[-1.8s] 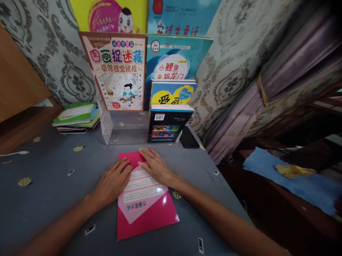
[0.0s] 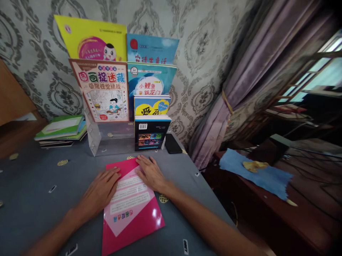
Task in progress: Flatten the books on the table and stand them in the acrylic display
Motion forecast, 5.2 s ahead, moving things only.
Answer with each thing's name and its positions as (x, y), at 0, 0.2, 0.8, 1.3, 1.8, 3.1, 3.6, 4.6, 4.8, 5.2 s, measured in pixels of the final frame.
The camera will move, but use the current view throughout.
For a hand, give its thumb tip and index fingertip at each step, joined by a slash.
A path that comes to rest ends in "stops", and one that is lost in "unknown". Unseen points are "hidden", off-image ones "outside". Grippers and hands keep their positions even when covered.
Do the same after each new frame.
left hand: (116, 182)/(121, 177) (116, 182)/(122, 176) (119, 182)/(123, 174) (135, 173)/(139, 164) (134, 174)/(139, 166) (135, 175)/(140, 168) (135, 175)/(140, 167) (138, 173)/(143, 168) (138, 174)/(145, 169) (142, 191)/(150, 186)
right hand: (136, 170)/(134, 160) (136, 170)/(134, 160) (136, 169)/(134, 160) (139, 168)/(134, 160) (139, 168)/(134, 160) (139, 168)/(135, 162) (143, 167)/(135, 160) (147, 163)/(138, 156) stops

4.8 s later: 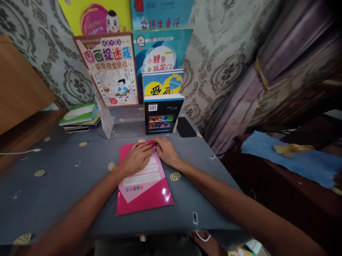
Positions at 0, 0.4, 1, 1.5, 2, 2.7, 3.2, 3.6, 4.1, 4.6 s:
left hand: (150, 155)/(156, 151) (154, 169)/(162, 166) (156, 204)/(169, 198) (158, 211)/(169, 201) (126, 150)/(131, 149) (124, 152)/(130, 151) (122, 153)/(130, 151) (123, 153)/(130, 151) stops
right hand: (157, 147)/(149, 142) (157, 146)/(149, 143) (153, 148)/(150, 143) (153, 149)/(149, 144) (154, 149)/(150, 145) (152, 150)/(148, 146) (134, 165)/(129, 165) (119, 199)/(112, 196) (128, 233)/(116, 216) (165, 209)/(152, 192)

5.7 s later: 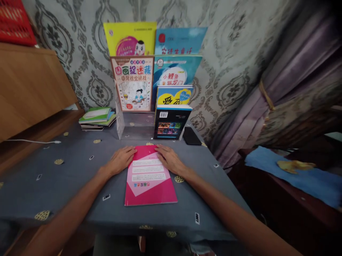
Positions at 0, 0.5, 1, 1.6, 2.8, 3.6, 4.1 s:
pink picture book: (149, 171) (149, 171) (149, 171) (157, 152) (147, 140) (145, 168) (145, 172)
left hand: (133, 155)/(138, 151) (124, 178)/(141, 176) (130, 174)/(146, 168) (147, 146)/(145, 146) (125, 128)/(135, 127) (133, 146)/(131, 142) (131, 149)/(132, 147)
right hand: (158, 155)/(153, 149) (157, 154)/(153, 149) (159, 155)/(153, 150) (161, 151)/(156, 157) (162, 151)/(160, 159) (161, 172)/(158, 181) (160, 176)/(168, 183)

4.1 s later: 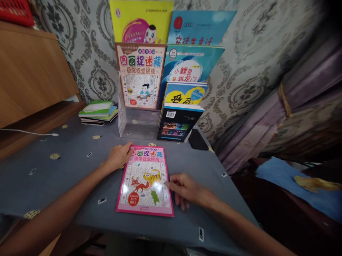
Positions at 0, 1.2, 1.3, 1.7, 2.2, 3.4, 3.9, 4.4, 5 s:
pink picture book: (145, 176) (146, 175) (146, 175) (146, 175) (146, 175) (146, 176) (147, 181) (140, 173) (138, 153)
left hand: (132, 149)/(132, 147) (137, 154)/(137, 153) (146, 162)/(147, 160) (169, 217)/(174, 209) (169, 216)/(173, 209) (134, 153)/(133, 146) (134, 148)/(132, 147) (126, 136)/(130, 141) (126, 137)/(129, 134)
right hand: (162, 182)/(171, 190) (163, 151)/(157, 148) (164, 152)/(157, 148) (164, 153)/(157, 148) (163, 153)/(157, 148) (158, 174)/(154, 163) (156, 176)/(152, 162) (153, 164)/(148, 158) (152, 148)/(147, 144)

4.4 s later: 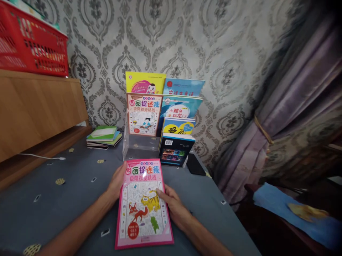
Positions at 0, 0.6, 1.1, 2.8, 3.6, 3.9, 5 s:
pink picture book: (143, 199) (142, 179) (144, 175) (145, 182) (141, 170) (141, 169) (145, 104)
left hand: (130, 162)/(134, 166) (132, 163)/(133, 159) (131, 179)/(133, 171) (127, 183)/(130, 176) unknown
right hand: (155, 190)/(150, 184) (154, 174)/(150, 170) (158, 180)/(151, 173) (160, 190)/(157, 179) (160, 173)/(158, 176) (161, 171)/(158, 174) (162, 109)/(162, 108)

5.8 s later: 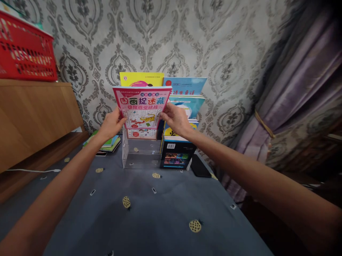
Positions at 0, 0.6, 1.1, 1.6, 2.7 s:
pink picture book: (142, 110) (142, 117) stops

